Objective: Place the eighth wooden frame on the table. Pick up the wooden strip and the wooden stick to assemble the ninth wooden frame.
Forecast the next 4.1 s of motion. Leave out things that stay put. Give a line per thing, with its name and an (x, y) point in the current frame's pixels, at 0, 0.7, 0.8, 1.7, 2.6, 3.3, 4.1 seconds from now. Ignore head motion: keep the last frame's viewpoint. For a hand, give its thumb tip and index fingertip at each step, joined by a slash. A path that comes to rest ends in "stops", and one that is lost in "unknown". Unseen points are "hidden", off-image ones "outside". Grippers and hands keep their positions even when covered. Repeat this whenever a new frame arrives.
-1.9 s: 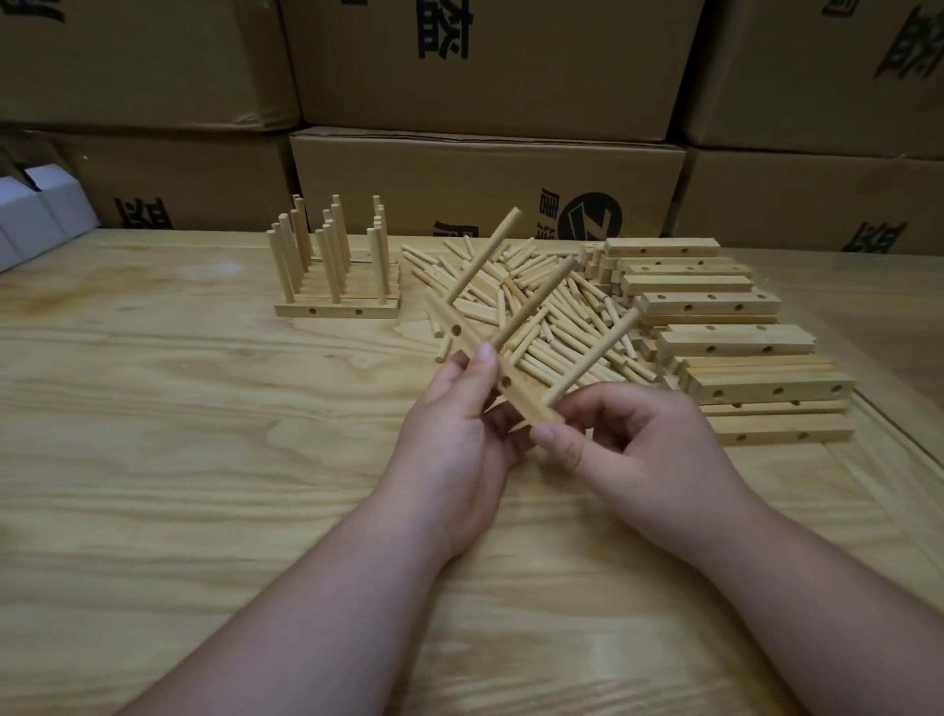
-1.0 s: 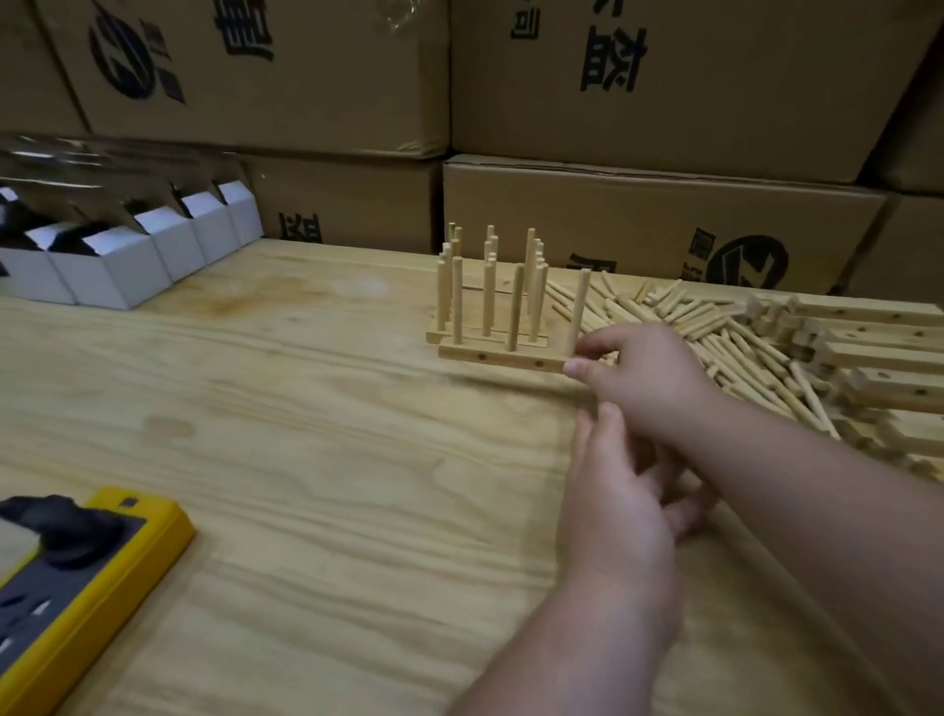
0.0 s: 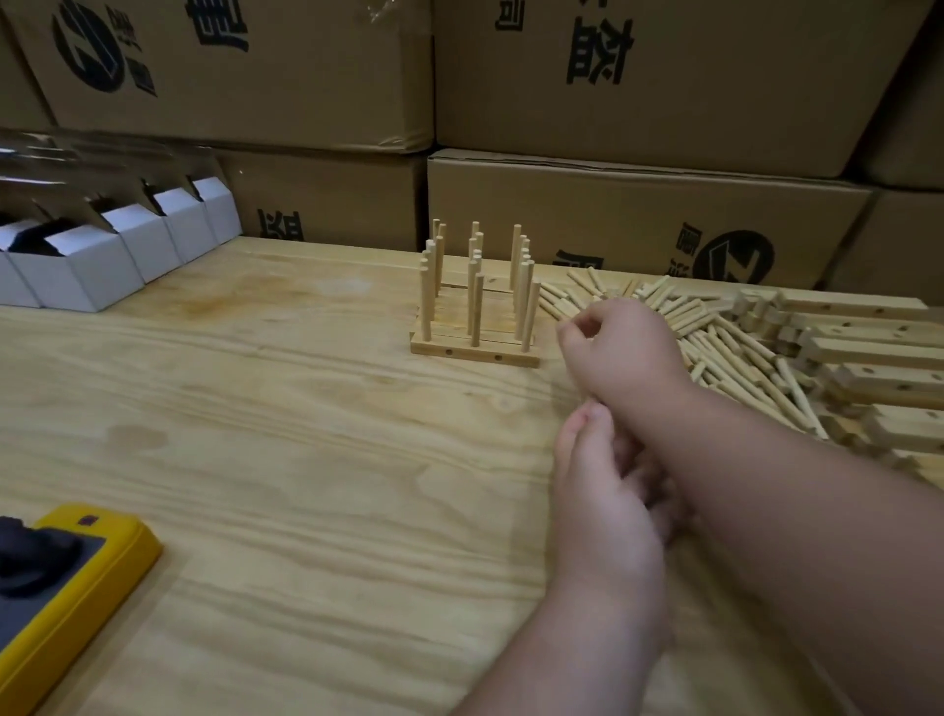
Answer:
wooden strip with holes: outside outside outside (927, 585) (682, 496) (778, 570) (823, 556)
round wooden stick: hidden hidden hidden (816, 543) (816, 543) (820, 556) (827, 573)

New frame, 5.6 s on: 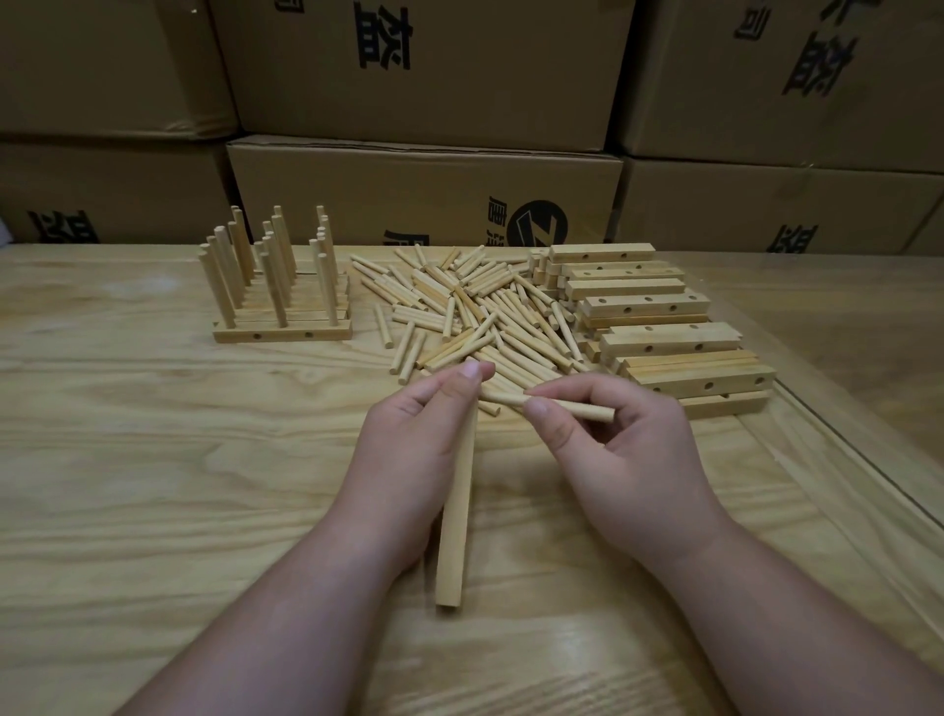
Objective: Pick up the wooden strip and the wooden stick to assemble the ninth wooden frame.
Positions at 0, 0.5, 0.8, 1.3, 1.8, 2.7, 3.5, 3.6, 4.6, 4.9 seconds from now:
wooden strip with holes: (459, 484) (458, 489) (479, 502) (478, 502) (476, 500) (447, 363) (420, 402) (425, 403) (395, 402) (395, 401)
round wooden stick: (547, 404) (547, 402) (554, 406) (549, 402) (543, 399) (557, 415) (516, 438) (517, 439) (488, 403) (487, 404)
left hand: (478, 362)/(497, 359) (444, 345)/(499, 370) (465, 363)/(500, 416) (464, 364)/(486, 419) (458, 360)/(482, 419) (408, 352)/(505, 365) (389, 345)/(436, 395) (394, 344)/(441, 399) (358, 348)/(413, 376) (358, 348)/(411, 376)
right hand: (525, 405)/(523, 405) (528, 398)/(526, 409) (533, 397)/(537, 413) (527, 389)/(532, 411) (522, 388)/(528, 408) (548, 378)/(543, 426) (511, 399)/(516, 468) (507, 399)/(514, 469) (587, 349)/(549, 373) (520, 424)/(512, 374)

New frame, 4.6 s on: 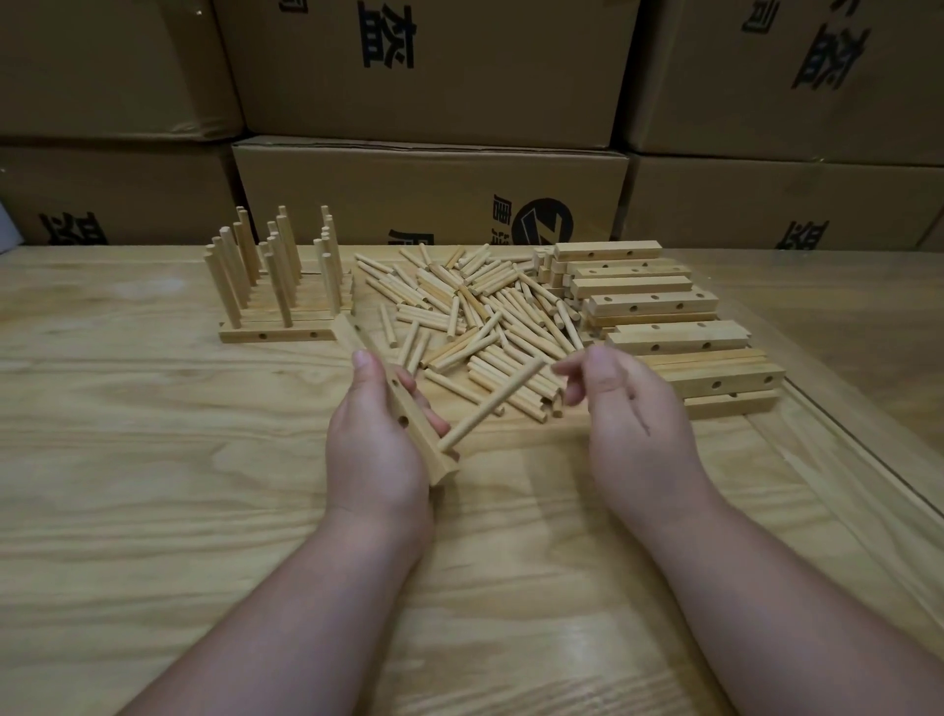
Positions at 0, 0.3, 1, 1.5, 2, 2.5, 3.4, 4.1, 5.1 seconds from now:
wooden strip with holes: (398, 402) (399, 401) (408, 403) (429, 409) (454, 438) (465, 449) (468, 462) (464, 472) (443, 443)
round wooden stick: (491, 403) (491, 404) (503, 406) (526, 438) (542, 506) (546, 538) (546, 557) (549, 563) (536, 496)
round wooden stick: hidden hidden (515, 410) (520, 379) (525, 363) (536, 366) (543, 377) (536, 382) (477, 326)
left hand: (361, 348)/(416, 376) (361, 348)/(414, 376) (368, 350)/(434, 388) (408, 344)/(452, 393) (432, 369)/(470, 367) (450, 367)/(495, 386) (475, 358)/(509, 387) (453, 351)/(494, 416) (396, 341)/(473, 376)
right hand: (592, 348)/(553, 372) (524, 424)/(516, 373) (530, 413)/(532, 399) (565, 390)/(555, 390) (580, 374)/(557, 368) (587, 367)/(568, 373) (597, 367)/(582, 409) (582, 362)/(574, 423) (537, 417)/(553, 432)

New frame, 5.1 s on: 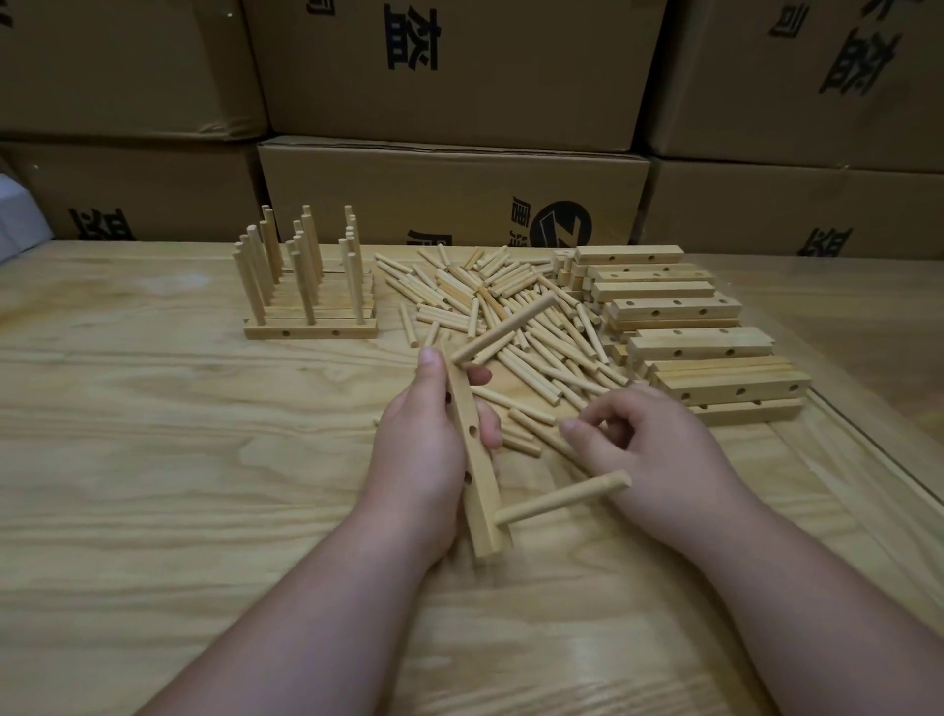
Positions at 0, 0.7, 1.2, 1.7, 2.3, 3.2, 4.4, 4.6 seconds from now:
wooden strip with holes: (469, 443) (470, 445) (468, 446) (472, 451) (482, 458) stops
round wooden stick: (562, 499) (563, 515) (563, 504) (562, 529) (558, 554) stops
round wooden stick: (504, 328) (519, 336) (510, 332) (540, 353) (564, 379) (561, 376) stops
round wooden stick: (549, 438) (537, 424) (541, 427) (553, 439) (561, 453) (546, 458) stops
left hand: (424, 341)/(500, 377) (433, 339)/(506, 374) (423, 336)/(494, 376) (447, 349)/(509, 386) (470, 351)/(518, 398) (468, 346)/(519, 394) (459, 352)/(506, 401) (455, 351)/(509, 400)
right hand: (561, 420)/(576, 436) (556, 431)/(552, 423) (552, 441)/(553, 430) (568, 450)/(560, 436) (545, 468)/(545, 467) (536, 456)/(539, 484) (538, 444)/(545, 474) (537, 443)/(531, 471)

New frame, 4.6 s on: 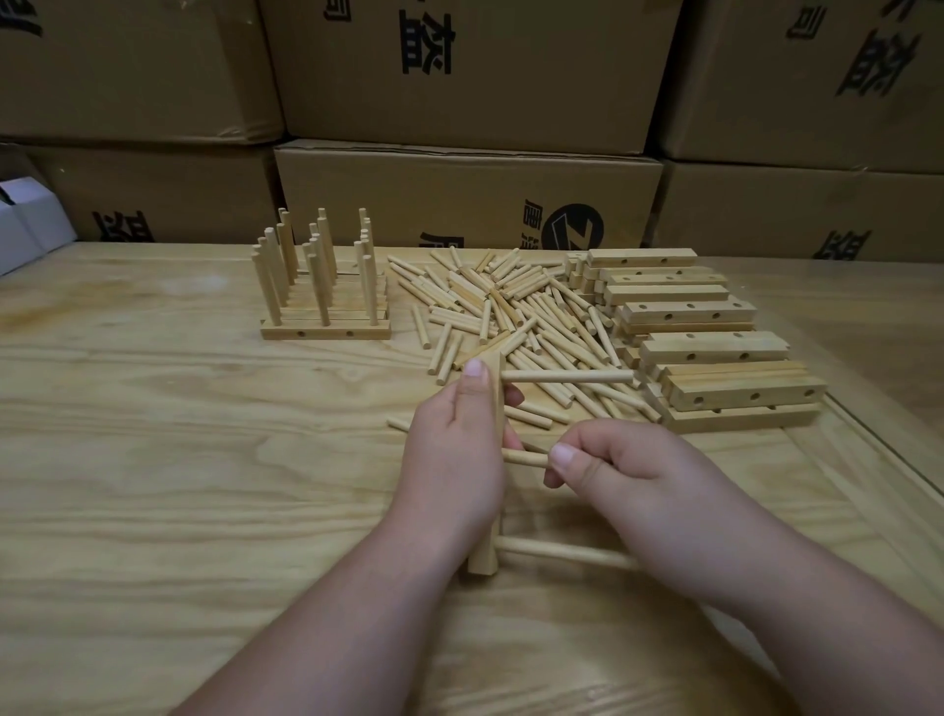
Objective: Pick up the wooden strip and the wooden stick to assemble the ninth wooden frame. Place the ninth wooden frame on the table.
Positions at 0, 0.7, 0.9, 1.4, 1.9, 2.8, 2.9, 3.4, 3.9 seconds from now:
wooden strip with holes: (494, 462) (497, 466) (497, 469) (496, 469) (502, 462) (428, 296) (378, 281) (320, 346) (316, 344)
round wooden stick: (566, 552) (573, 565) (574, 567) (570, 565) (589, 548) (529, 259) (464, 236) (373, 305) (374, 302)
round wooden stick: (569, 375) (573, 380) (573, 384) (573, 388) (573, 374) (369, 202) (308, 198) (249, 301) (251, 300)
round wooden stick: (556, 461) (555, 466) (553, 465) (559, 466) (581, 453) (453, 231) (389, 217) (315, 305) (317, 301)
left hand: (469, 353)/(522, 402) (480, 354)/(528, 406) (483, 357)/(526, 408) (477, 358)/(526, 407) (474, 355)/(526, 396) (420, 360)/(441, 340) (433, 362)/(474, 350) (427, 354)/(493, 368) (425, 359)/(480, 370)
right hand: (550, 445)/(544, 473) (548, 450)/(540, 476) (548, 450)/(552, 487) (547, 450)/(541, 484) (668, 349)/(554, 432) (494, 326)/(505, 305) (442, 297)/(454, 279) (374, 346)/(387, 338) (376, 337)/(382, 346)

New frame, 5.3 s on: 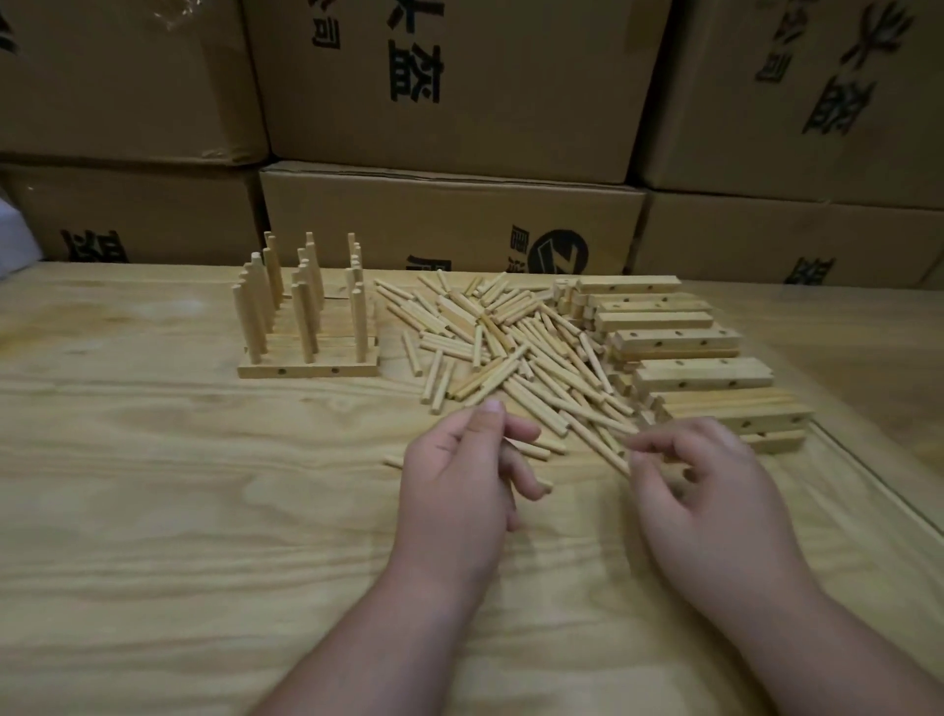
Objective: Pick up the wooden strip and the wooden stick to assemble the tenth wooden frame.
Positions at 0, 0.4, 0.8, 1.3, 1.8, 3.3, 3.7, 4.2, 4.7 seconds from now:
wooden strip with holes: (740, 419) (740, 419) (739, 434) (650, 464) (466, 409) (490, 434) (521, 446) (473, 441) (509, 468)
round wooden stick: hidden hidden hidden hidden hidden (587, 413) (605, 394) (587, 426) (598, 408)
round wooden stick: hidden hidden hidden hidden hidden (608, 437) (633, 546) stops
left hand: (483, 395)/(537, 438) (493, 402)/(538, 442) (481, 400)/(535, 442) (594, 456)/(593, 420) (441, 387)/(455, 406) (477, 394)/(519, 421) (519, 405)/(554, 416) (443, 388)/(480, 386) (486, 386)/(533, 392)
right hand: (633, 453)/(621, 448) (715, 435)/(691, 399) (700, 444)/(685, 425) (649, 438)/(665, 391) (572, 460)/(557, 430) (592, 436)/(583, 422) (609, 424)/(592, 422) (594, 439)/(577, 420) (611, 420)/(611, 411)

